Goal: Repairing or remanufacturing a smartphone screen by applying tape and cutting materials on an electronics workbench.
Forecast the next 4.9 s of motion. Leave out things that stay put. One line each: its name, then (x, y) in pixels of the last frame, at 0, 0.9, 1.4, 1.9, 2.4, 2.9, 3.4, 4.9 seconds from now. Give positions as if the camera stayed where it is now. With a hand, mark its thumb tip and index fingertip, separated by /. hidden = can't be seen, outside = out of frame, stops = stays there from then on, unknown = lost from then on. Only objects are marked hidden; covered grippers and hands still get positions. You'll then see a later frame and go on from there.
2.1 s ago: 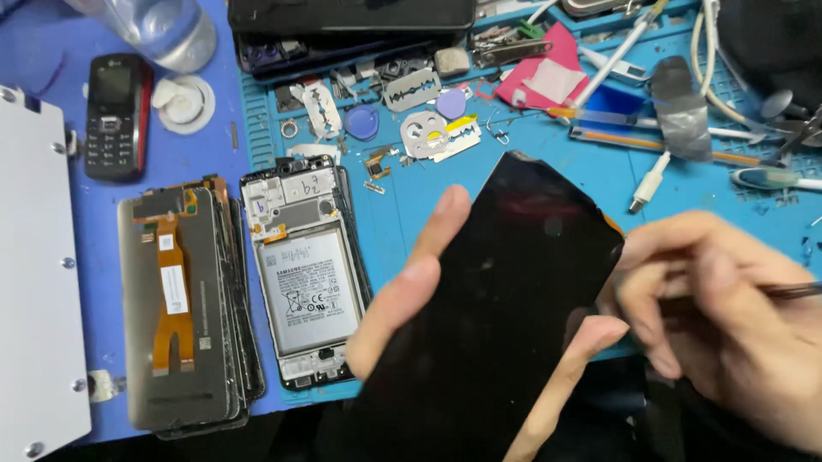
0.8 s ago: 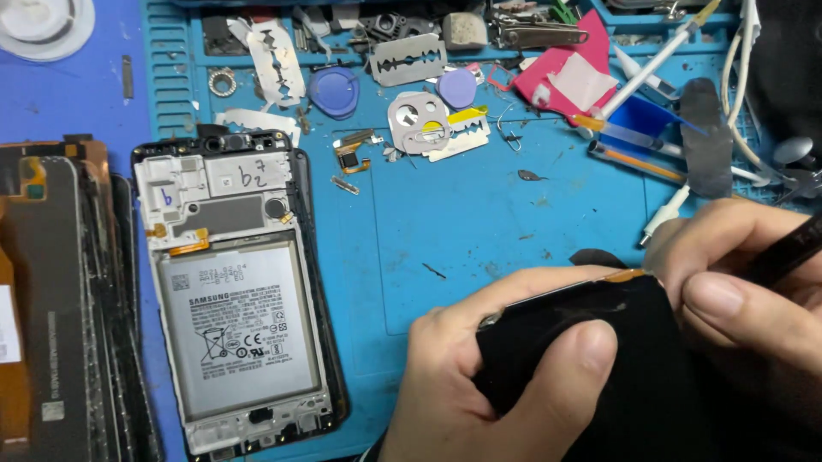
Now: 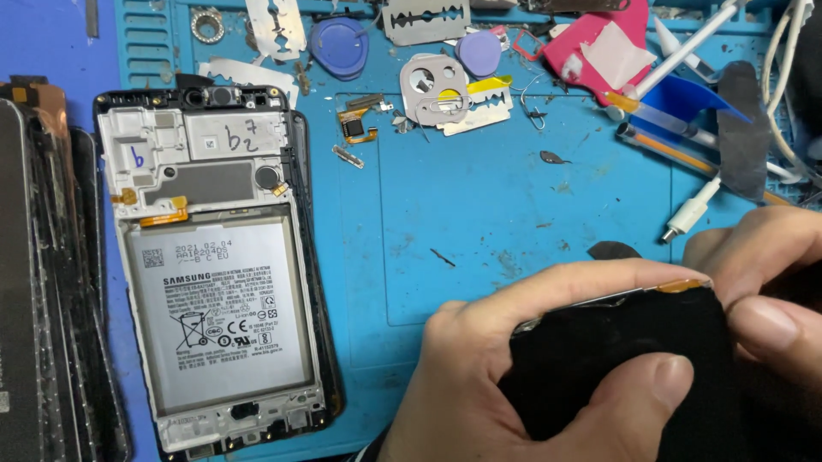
black phone screen panel: (642, 424) (690, 443) (714, 450) outside outside (739, 440) (739, 453) outside
black ESD tweezers: hidden (672, 228) (703, 230) stops
grey translucent film strip: (742, 131) (742, 131) (742, 131) (742, 131) (787, 108) (747, 119) stops
left hand: (638, 333)/(671, 282) (702, 363)/(696, 271) (716, 340)/(648, 230) (738, 359)/(684, 253) (769, 369)/(730, 263) (748, 349)/(715, 255) (767, 363)/(726, 263) outside
right hand: (747, 310)/(718, 306) (730, 244)/(711, 187) outside outside outside outside outside (819, 178)/outside

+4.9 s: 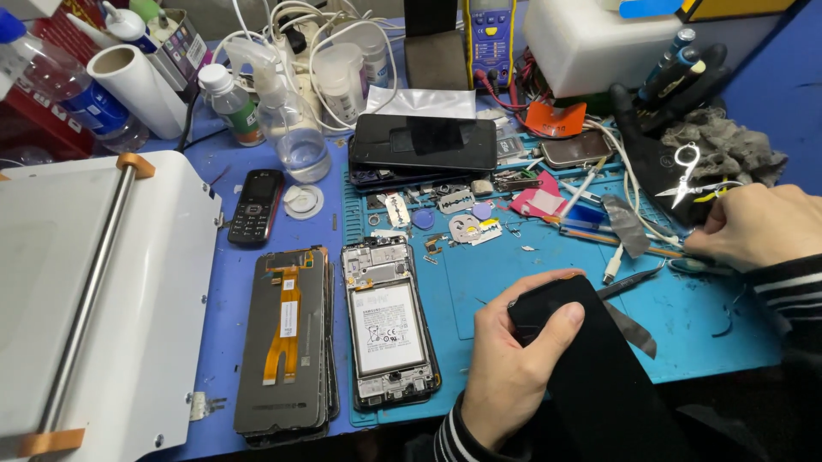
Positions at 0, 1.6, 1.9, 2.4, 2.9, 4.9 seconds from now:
black phone screen panel: (597, 379) (544, 312) (542, 285) (552, 288) (550, 282) (555, 289)
flat metal blade tool: hidden hidden (654, 285) (651, 301) (627, 281) (673, 323)
left hand: (580, 308)/(584, 276) (536, 262)/(560, 254) (536, 246)/(565, 247) (550, 255)/(567, 249) (547, 249)/(564, 250) (550, 255)/(569, 255)

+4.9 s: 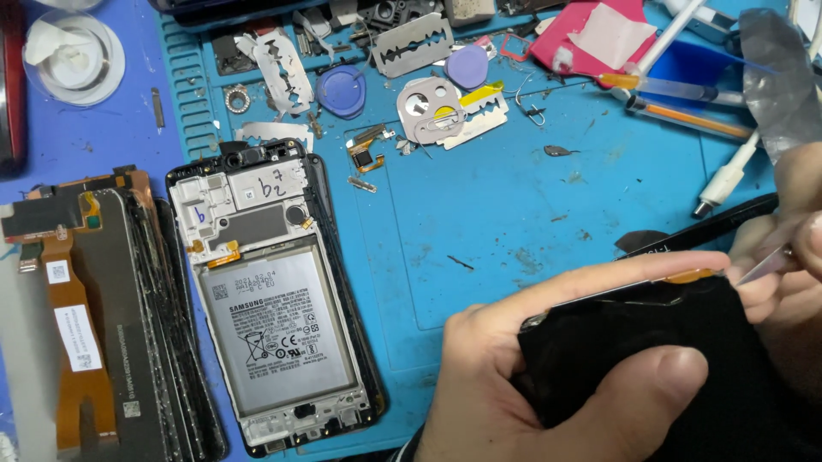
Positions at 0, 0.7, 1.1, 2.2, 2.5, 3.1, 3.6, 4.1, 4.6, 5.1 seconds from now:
black phone screen panel: (668, 417) (658, 415) (661, 414) (665, 417) (666, 418) (664, 420) (660, 421) (660, 418) (659, 416) (685, 425)
flat metal blade tool: (771, 262) (763, 260) (763, 260) hidden hidden hidden (762, 257) (756, 244) (760, 245) outside
left hand: (694, 349)/(711, 271) (690, 350)/(704, 272) (689, 345)/(708, 275) (686, 352)/(708, 273) (692, 352)/(717, 274) (688, 351)/(712, 275) (684, 352)/(709, 279) (687, 347)/(707, 267) (686, 343)/(709, 269) (721, 361)/(733, 232)
right hand: (753, 260)/(778, 267) (782, 220)/(796, 246) (786, 217)/(794, 224) unknown

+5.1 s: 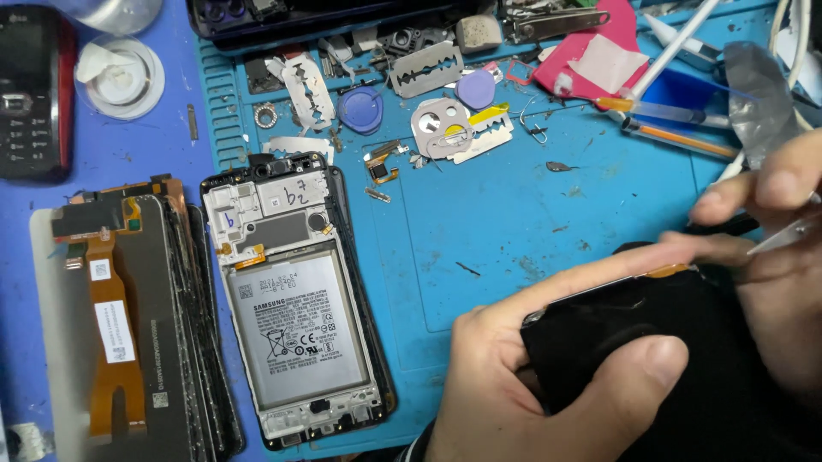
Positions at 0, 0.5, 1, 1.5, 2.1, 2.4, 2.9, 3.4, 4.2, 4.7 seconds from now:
black phone screen panel: (655, 411) (665, 368) (676, 406) (680, 408) outside outside (644, 449) (640, 439) (646, 455) (648, 456)
flat metal blade tool: (786, 236) (766, 163) (756, 208) (757, 184) outside outside outside outside (815, 228) outside
left hand: (675, 348)/(691, 250) (713, 355)/(685, 213) (722, 390)/(704, 242) (730, 395)/(726, 249) (696, 384)/(681, 246) (670, 370)/(672, 246) (667, 367)/(681, 252) (657, 357)/(672, 254) (671, 366)/(682, 358) (670, 368)/(677, 362)
right hand: outside/(786, 183) (689, 229)/(656, 207) (685, 248)/(653, 259) (701, 228)/(658, 263) (732, 242)/(723, 236) (734, 239)/(740, 229) (750, 195)/(743, 199) (752, 193)/(793, 175) (734, 282)/(719, 282) (729, 268)/(714, 274)

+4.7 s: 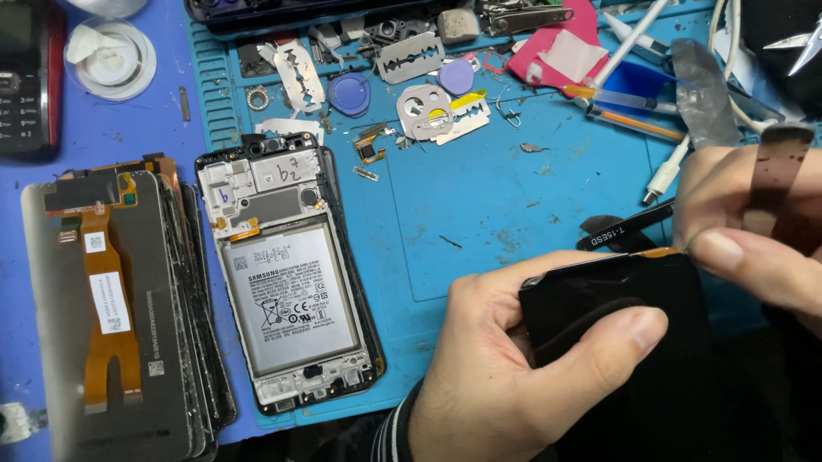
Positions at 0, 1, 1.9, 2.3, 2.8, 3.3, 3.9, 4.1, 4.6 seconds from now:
black phone screen panel: (629, 398) (624, 394) (625, 396) (625, 402) (615, 389) stops
flat metal blade tool: (773, 182) (718, 173) (692, 173) (685, 173) (694, 162) (693, 156) (688, 155) (691, 154) (695, 153)
left hand: (648, 316)/(653, 314) (643, 312)/(633, 328) (643, 313)/(640, 335) (646, 320)/(666, 303) (633, 304)/(615, 333) (638, 309)/(623, 337) stops
right hand: (695, 235)/(680, 243) (696, 242)/(675, 254) (701, 246)/(684, 255) (699, 254)/(689, 259) (689, 233)/(672, 240) (690, 236)/(675, 244) (688, 233)/(674, 241) (687, 236)/(675, 241) (693, 243)/(677, 241)

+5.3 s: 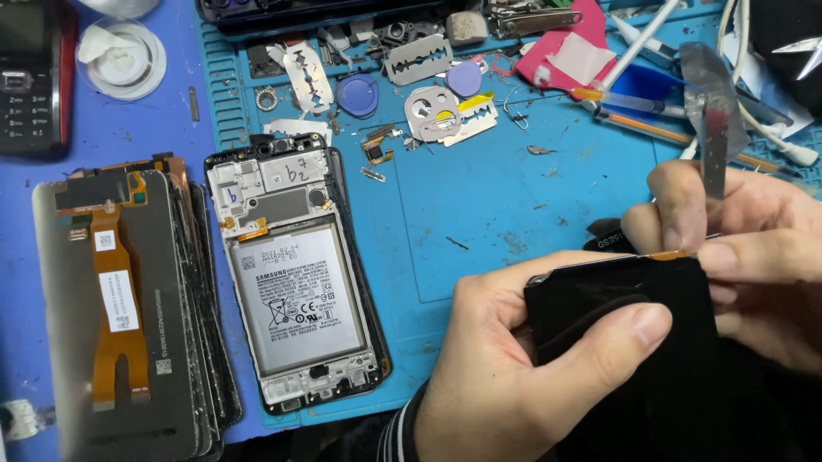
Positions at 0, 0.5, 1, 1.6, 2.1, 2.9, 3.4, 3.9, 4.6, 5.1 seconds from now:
black phone screen panel: (632, 398) (638, 411) (634, 404) (664, 261) (806, 249) (470, 397) (450, 376) (507, 292) (551, 230) (551, 302)
black ESD tweezers: (609, 240) (609, 240) (609, 240) hidden hidden (625, 246) (709, 143) hidden hidden hidden
flat metal blade tool: (714, 160) (818, 167) (765, 131) outside stops
black tape strip: (605, 227) (605, 227) hidden hidden hidden hidden (687, 134) outside stops
left hand: (650, 317)/(636, 336) (665, 331)/(675, 301) (649, 325)/(649, 268) (585, 324)/(465, 224) outside/(717, 396) outside/(394, 278) outside/(414, 248) outside/(477, 259) outside/(348, 271) (572, 389)/(587, 274)
right hand: (700, 257)/(692, 247) (765, 228)/(725, 209) (751, 142)/(780, 67) (765, 342)/(711, 242) outside/(804, 95) (666, 250)/(665, 230) (708, 159)/(705, 128) (674, 242)/(595, 179) (706, 207)/(662, 183) (655, 241)/(616, 215)

